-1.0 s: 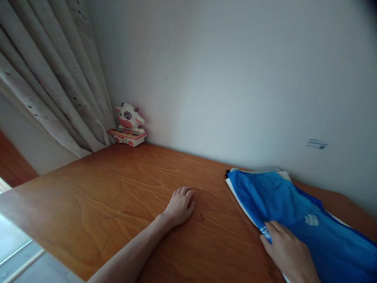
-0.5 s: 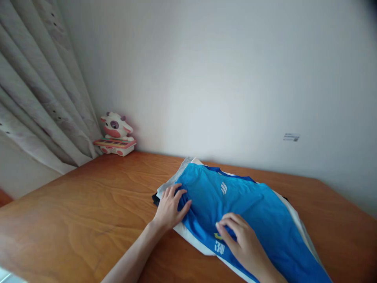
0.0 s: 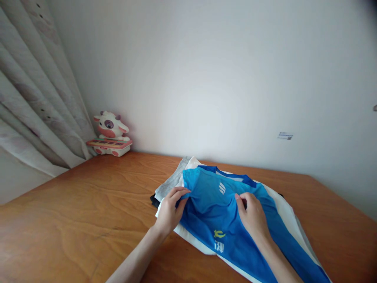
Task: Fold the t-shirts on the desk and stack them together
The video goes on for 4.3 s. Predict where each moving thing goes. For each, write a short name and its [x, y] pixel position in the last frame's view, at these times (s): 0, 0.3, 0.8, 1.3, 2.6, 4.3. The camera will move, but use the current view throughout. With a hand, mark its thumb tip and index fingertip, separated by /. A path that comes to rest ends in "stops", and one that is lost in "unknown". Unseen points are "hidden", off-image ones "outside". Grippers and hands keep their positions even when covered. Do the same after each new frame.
blue sports t-shirt: [236, 216] [219, 201] [162, 186] [123, 175] [129, 183] [129, 183]
white t-shirt: [194, 240] [194, 240] [194, 240] [194, 240] [234, 233] [109, 154]
left hand: [187, 197]/[192, 194] [204, 222]/[200, 196] unknown
right hand: [236, 194]/[238, 201] [214, 181]/[209, 187] [222, 209]/[226, 203] [221, 213]/[222, 207] [249, 198]/[256, 201] [225, 201]/[226, 198]

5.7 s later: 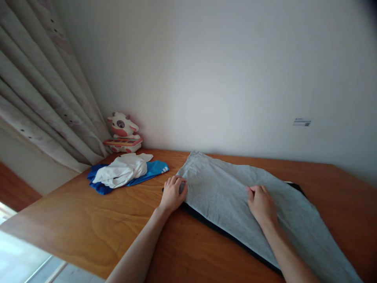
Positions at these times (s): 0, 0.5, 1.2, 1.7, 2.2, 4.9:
gray t-shirt: [247, 202] [231, 199] [210, 191] [149, 155] [137, 166] [137, 166]
charcoal black t-shirt: [227, 234] [227, 234] [227, 234] [227, 234] [227, 234] [213, 200]
left hand: [185, 185]/[186, 183] [194, 192]/[192, 179] [184, 183]/[187, 172] [130, 122]/[131, 121] [172, 169]/[172, 166] [165, 167]/[170, 164]
right hand: [248, 188]/[248, 192] [240, 179]/[241, 182] [234, 185]/[236, 185] [236, 188]/[239, 187] [230, 187]/[232, 187] unknown

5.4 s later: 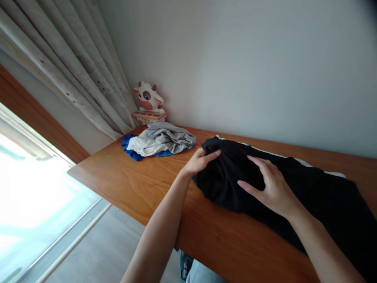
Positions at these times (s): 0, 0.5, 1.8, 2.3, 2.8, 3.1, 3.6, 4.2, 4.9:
charcoal black t-shirt: [233, 175] [214, 152] [152, 132] [152, 137] stops
black garment with white trim: [321, 200] [321, 200] [321, 200] [321, 200] [321, 200] [321, 200] [321, 200] [321, 200] [292, 184]
left hand: [221, 152]/[223, 148] [199, 147]/[192, 140] [172, 127]/[167, 126] [220, 156]/[213, 151] [214, 159]/[206, 154] [211, 158]/[210, 155] [241, 182]/[241, 174] stops
right hand: [242, 181]/[249, 157] [253, 183]/[259, 167] [254, 183]/[252, 175] [261, 181]/[258, 174] [309, 185]/[316, 188] [331, 185]/[340, 186] [345, 194]/[344, 198] [331, 190]/[340, 194] [333, 182]/[325, 180]

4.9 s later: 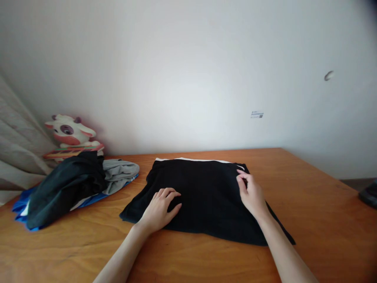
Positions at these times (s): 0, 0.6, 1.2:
black garment with white trim: [201, 197] [178, 202] [172, 204]
left hand: [179, 204]/[181, 196] [178, 201]/[181, 193] [178, 205]/[176, 205]
right hand: [238, 178]/[235, 177] [200, 200]/[199, 202] [198, 219]/[203, 223]

